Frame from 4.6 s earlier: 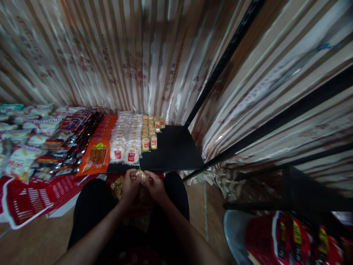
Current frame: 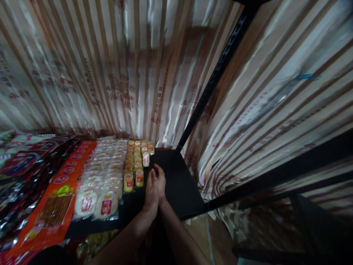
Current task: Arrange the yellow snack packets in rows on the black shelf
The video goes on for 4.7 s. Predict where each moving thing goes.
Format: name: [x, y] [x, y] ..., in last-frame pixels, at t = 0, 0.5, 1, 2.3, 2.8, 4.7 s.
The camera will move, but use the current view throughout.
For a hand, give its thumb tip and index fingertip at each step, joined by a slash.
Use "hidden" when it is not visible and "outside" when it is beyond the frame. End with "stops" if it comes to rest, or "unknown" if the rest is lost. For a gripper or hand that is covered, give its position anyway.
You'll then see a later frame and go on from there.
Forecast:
yellow snack packet: hidden hidden hidden [137, 223] [147, 213] [157, 195]
right hand: [154, 173]/[155, 166] [137, 241]/[132, 231] outside [138, 240]/[138, 224] [151, 224]/[150, 214] [165, 202]/[163, 195]

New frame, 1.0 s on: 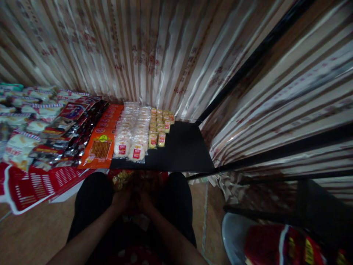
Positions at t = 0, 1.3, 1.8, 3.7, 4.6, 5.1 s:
yellow snack packet: hidden [161, 169] [169, 164] [179, 153] [169, 131] [168, 131]
left hand: [132, 197]/[134, 190] [159, 172]/[155, 163] [169, 167]/[166, 158] [183, 157]/[177, 154] [178, 141]/[177, 138] [177, 139]/[176, 137]
right hand: [137, 198]/[132, 192] [163, 177]/[163, 169] [174, 169]/[173, 163] [188, 157]/[184, 154] [171, 133]/[171, 129] [170, 131]/[170, 127]

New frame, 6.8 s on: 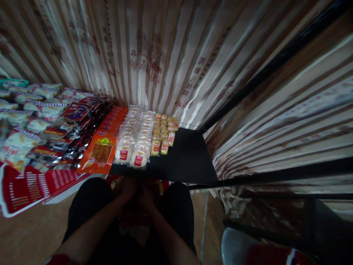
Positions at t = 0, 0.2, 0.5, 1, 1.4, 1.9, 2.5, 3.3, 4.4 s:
yellow snack packet: hidden hidden hidden hidden [145, 190] [152, 189] [157, 194] [178, 152] [172, 146]
right hand: [139, 191]/[136, 183] [137, 189]/[135, 181] [138, 188]/[138, 181] [143, 190]/[141, 182] [144, 198]/[142, 196] [151, 197]/[150, 186] [160, 197]/[158, 188] [179, 157]/[178, 153] [175, 149]/[177, 144]

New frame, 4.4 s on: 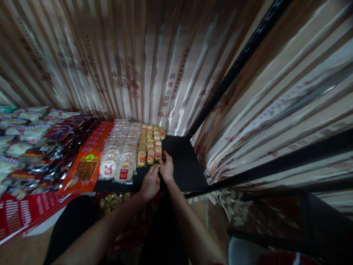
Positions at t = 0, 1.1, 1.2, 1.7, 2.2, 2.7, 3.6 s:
yellow snack packet: hidden hidden hidden hidden [124, 210] [142, 200] [163, 176]
right hand: [161, 158]/[163, 152] [122, 207]/[120, 198] [127, 204]/[125, 195] [130, 199]/[129, 193] [134, 205]/[133, 201] [144, 205]/[145, 197] [162, 181]/[164, 172]

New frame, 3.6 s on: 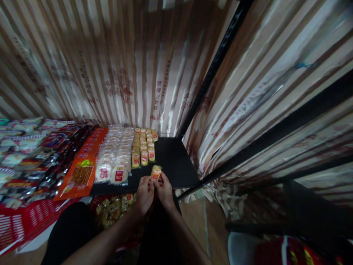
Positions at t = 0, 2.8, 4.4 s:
yellow snack packet: [156, 174] [155, 138] [155, 138]
left hand: [150, 182]/[154, 178] [169, 174]/[166, 165] [127, 194]/[128, 191]
right hand: [155, 179]/[157, 170] [166, 158]/[164, 154] [133, 197]/[130, 196]

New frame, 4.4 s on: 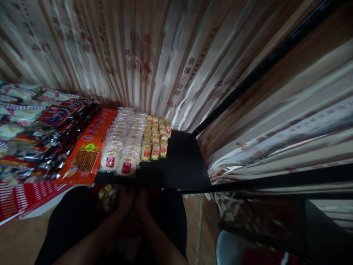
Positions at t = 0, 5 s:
left hand: [131, 185]/[132, 182] [181, 187]/[179, 172]
right hand: [138, 189]/[134, 187] [176, 169]/[176, 161]

